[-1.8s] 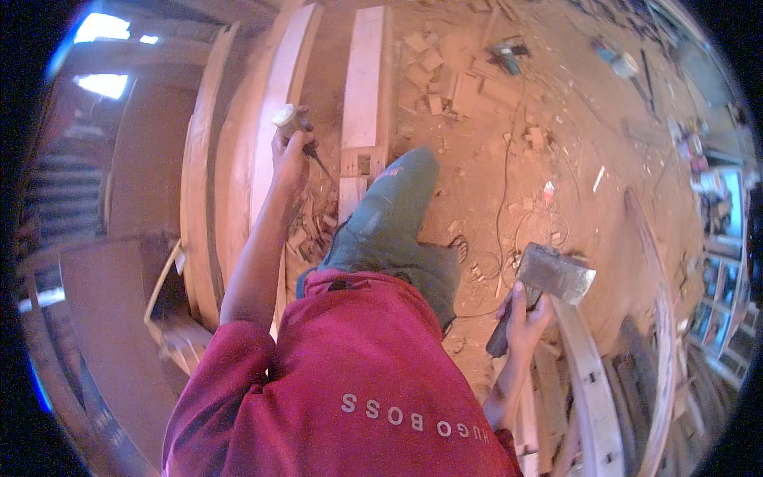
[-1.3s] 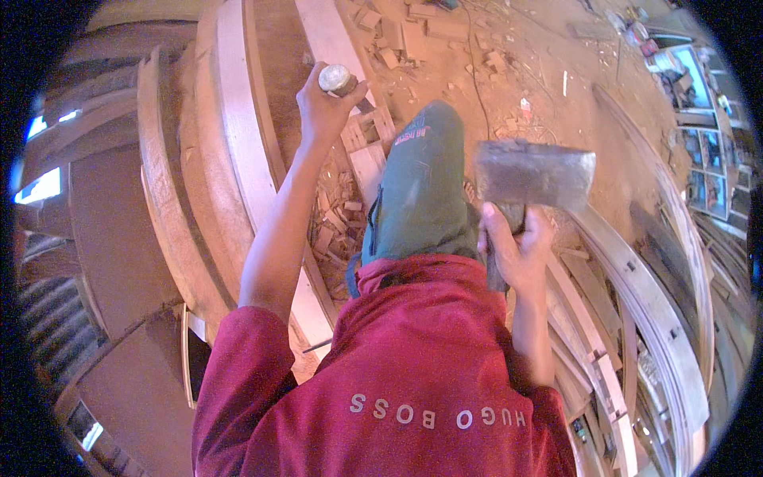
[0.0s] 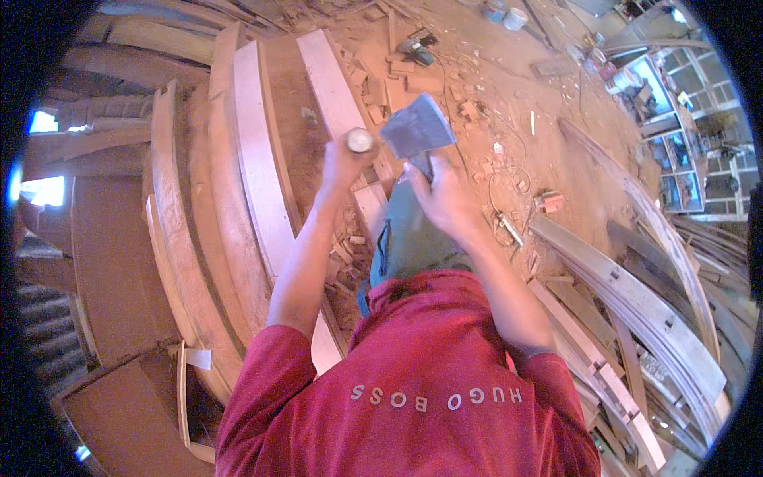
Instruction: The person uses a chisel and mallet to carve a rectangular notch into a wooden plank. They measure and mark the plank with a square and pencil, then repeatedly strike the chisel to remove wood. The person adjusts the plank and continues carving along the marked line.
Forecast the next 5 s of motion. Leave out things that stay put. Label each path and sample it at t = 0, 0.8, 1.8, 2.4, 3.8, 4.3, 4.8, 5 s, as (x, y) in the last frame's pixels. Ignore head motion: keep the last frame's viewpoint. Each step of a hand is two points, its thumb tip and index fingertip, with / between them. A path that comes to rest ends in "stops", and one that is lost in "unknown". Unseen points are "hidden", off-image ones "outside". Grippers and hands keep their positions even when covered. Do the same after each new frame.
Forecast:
wood-handled steel chisel: (361, 148) (374, 146) (347, 153) (356, 151) (433, 157) (431, 150) stops
short-handled metal hatchet: (421, 145) (524, 205) (467, 179) (402, 166) (514, 188) (529, 158) (530, 147) (530, 147)
left hand: (375, 146)/(364, 141) (390, 150)/(380, 138) (363, 149)/(358, 147) (370, 153)/(365, 143) (462, 158)/(453, 147) (454, 153)/(448, 141) stops
right hand: (411, 170)/(425, 155) (444, 189)/(456, 156) (444, 191)/(453, 187) (395, 185)/(412, 180) (501, 191)/(503, 199) (520, 158)/(522, 169) (526, 142)/(525, 151) (524, 142)/(525, 152)

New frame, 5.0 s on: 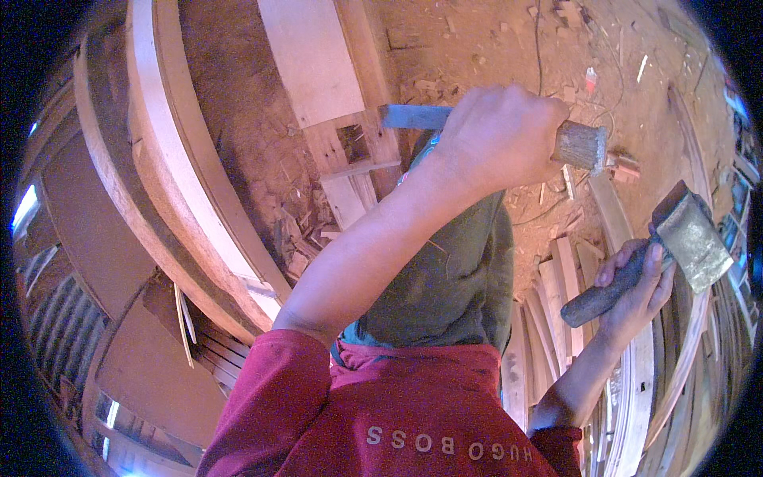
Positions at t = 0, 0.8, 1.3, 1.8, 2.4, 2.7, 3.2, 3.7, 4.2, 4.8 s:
wood-handled steel chisel: (496, 129) (483, 118) (490, 119) (486, 128) (472, 120) (489, 130) (490, 132) (490, 124) (451, 122) (481, 130)
short-handled metal hatchet: (659, 258) (617, 197) (630, 213) (667, 229) (633, 209) (660, 240) (661, 244) (646, 228) (629, 200) (666, 239)
left hand: (543, 154)/(539, 130) (530, 136)/(527, 116) (538, 141)/(532, 116) (531, 154)/(528, 127) (519, 144)/(513, 119) (533, 159)/(534, 130) (531, 160)/(529, 129) (538, 147)/(535, 123) (503, 138)/(497, 111) (530, 150)/(525, 130)
right hand: (659, 243)/(648, 248) (606, 193)/(600, 200) (614, 198)/(604, 207) (653, 217)/(645, 222) (615, 201)/(609, 210) (659, 229)/(648, 228) (657, 238)/(645, 239) (627, 209)/(619, 218) (615, 196)/(607, 206) (662, 233)/(651, 235)

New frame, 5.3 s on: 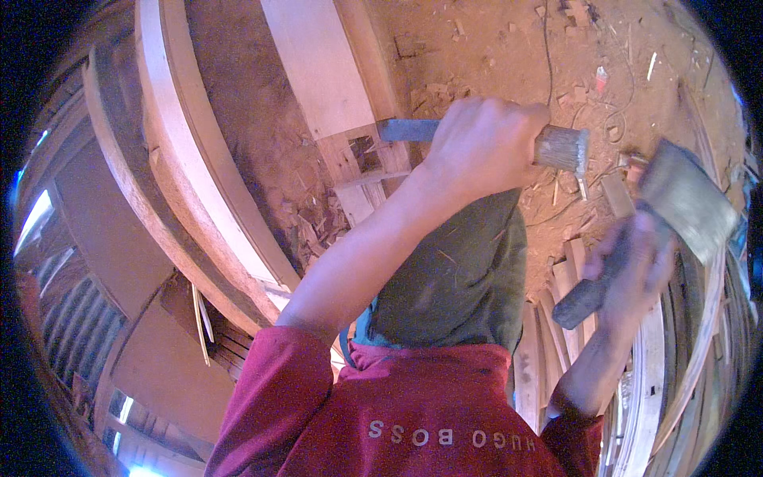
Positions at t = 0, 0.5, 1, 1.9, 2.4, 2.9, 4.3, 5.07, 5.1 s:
wood-handled steel chisel: (484, 137) (471, 131) (476, 134) (442, 133) (462, 133) (453, 129) (458, 140) (502, 158) (502, 157)
short-handled metal hatchet: (656, 231) (629, 198) (653, 218) (588, 179) (618, 204) (598, 184) (634, 221) (656, 229) (659, 232)
left hand: (528, 158)/(520, 135) (516, 144)/(512, 125) (528, 158)/(513, 130) (503, 145)/(492, 118) (516, 149)/(506, 123) (504, 142)/(496, 113) (504, 156)/(496, 134) (550, 179)/(549, 159) (551, 180)/(550, 161)
right hand: (629, 208)/(626, 214) (612, 191)/(608, 198) (636, 207)/(631, 217) (572, 186)/(575, 191) (596, 203)/(597, 209) (579, 187)/(582, 198) (599, 208)/(596, 223) (648, 215)/(639, 225) (651, 221)/(642, 230)

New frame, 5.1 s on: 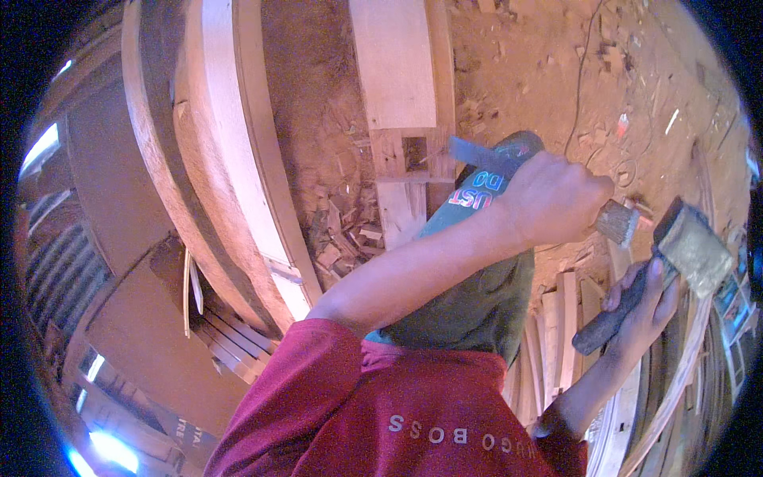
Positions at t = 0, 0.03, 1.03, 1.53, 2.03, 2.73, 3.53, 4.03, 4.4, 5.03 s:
wood-handled steel chisel: (544, 186) (544, 185) (539, 195) (514, 194) (511, 191) (495, 188) (492, 191) (482, 191) (479, 189) (497, 176)
short-handled metal hatchet: (663, 272) (665, 275) (661, 280) (628, 266) (657, 276) (635, 267) (629, 275) (602, 263) (624, 272) (636, 270)
left hand: (581, 213)/(583, 196) (583, 215)/(584, 198) (576, 226)/(577, 208) (556, 220)/(557, 200) (554, 215)/(551, 199) (536, 212)/(534, 192) (536, 218)/(532, 196) (525, 218)/(522, 195) (525, 213)/(523, 194) (543, 198)/(538, 186)
right hand: (658, 260)/(649, 267) (660, 265)/(651, 272) (647, 270)/(644, 274) (610, 267)/(608, 275) (645, 262)/(641, 266) (613, 258)/(608, 268) (600, 267)/(596, 278) (580, 265)/(580, 275) (605, 266)/(600, 277) (624, 263)/(617, 270)

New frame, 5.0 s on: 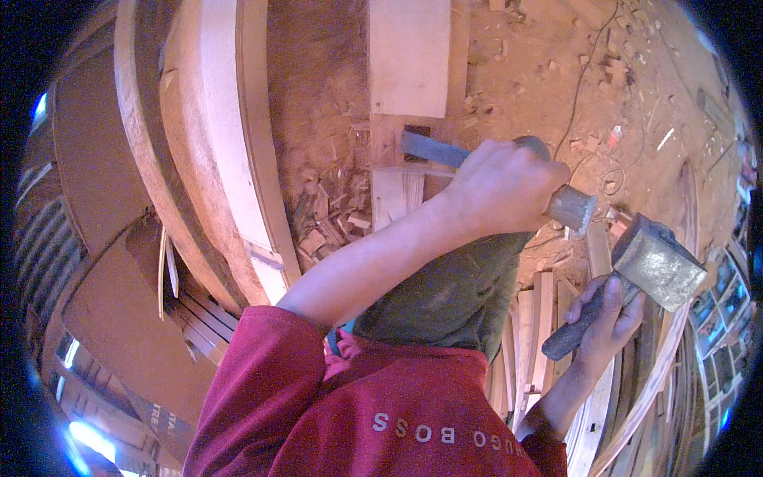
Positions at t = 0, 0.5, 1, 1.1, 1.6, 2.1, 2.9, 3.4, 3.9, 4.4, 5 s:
wood-handled steel chisel: (500, 175) (495, 169) (261, 136) (237, 169) (349, 264) (441, 235) (385, 233) (386, 239) (391, 199) (385, 213) (387, 200)
short-handled metal hatchet: (632, 284) (627, 283) (577, 214) (514, 110) (429, 39) (440, 44) stops
left hand: (543, 202)/(539, 190) (539, 200)/(538, 180) (290, 114)/(279, 100) (238, 142)/(226, 119) (408, 307)/(413, 269) (481, 280)/(463, 258) (377, 235)/(397, 242) (382, 229)/(402, 240) (388, 189)/(408, 202) (382, 202)/(403, 207) (381, 182)/(400, 196)
right hand: (619, 275)/(610, 281) (596, 268)/(589, 274) (543, 212)/(549, 214) (477, 123)/(510, 107) (453, 123)/(477, 98) (494, 261)/(467, 259) (386, 253)/(400, 223) (387, 254)/(399, 222) (392, 219)/(401, 189) (386, 227)/(399, 198) (385, 220)/(397, 192)

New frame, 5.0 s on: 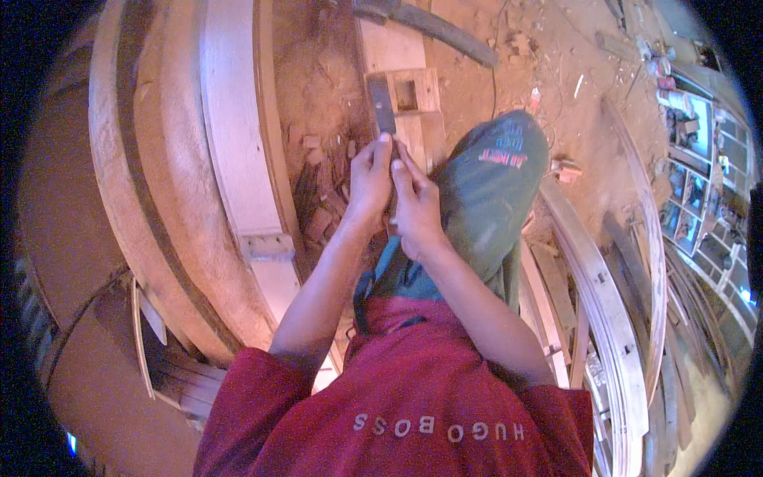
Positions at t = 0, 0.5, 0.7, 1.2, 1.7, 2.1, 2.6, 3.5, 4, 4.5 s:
wood-handled steel chisel: (390, 150) (399, 145) (407, 146) (437, 170) (435, 159) (419, 153) (403, 145) (367, 164) (392, 37) (361, 14)
left hand: (383, 133)/(398, 148) (393, 136)/(400, 143) (407, 127)/(412, 134) (442, 156)/(441, 166) (431, 149)/(431, 158) (417, 138)/(424, 147) (398, 126)/(408, 142) (361, 151)/(367, 157) (417, 56)/(413, 26) (395, 3)/(373, 3)
right hand: (396, 161)/(395, 145) (407, 164)/(405, 150) (420, 159)/(417, 145) (450, 187)/(445, 171) (449, 177)/(445, 160) (431, 170)/(427, 152) (415, 162)/(414, 142) (367, 204)/(377, 176) outside/(437, 6) (412, 41)/(417, 15)

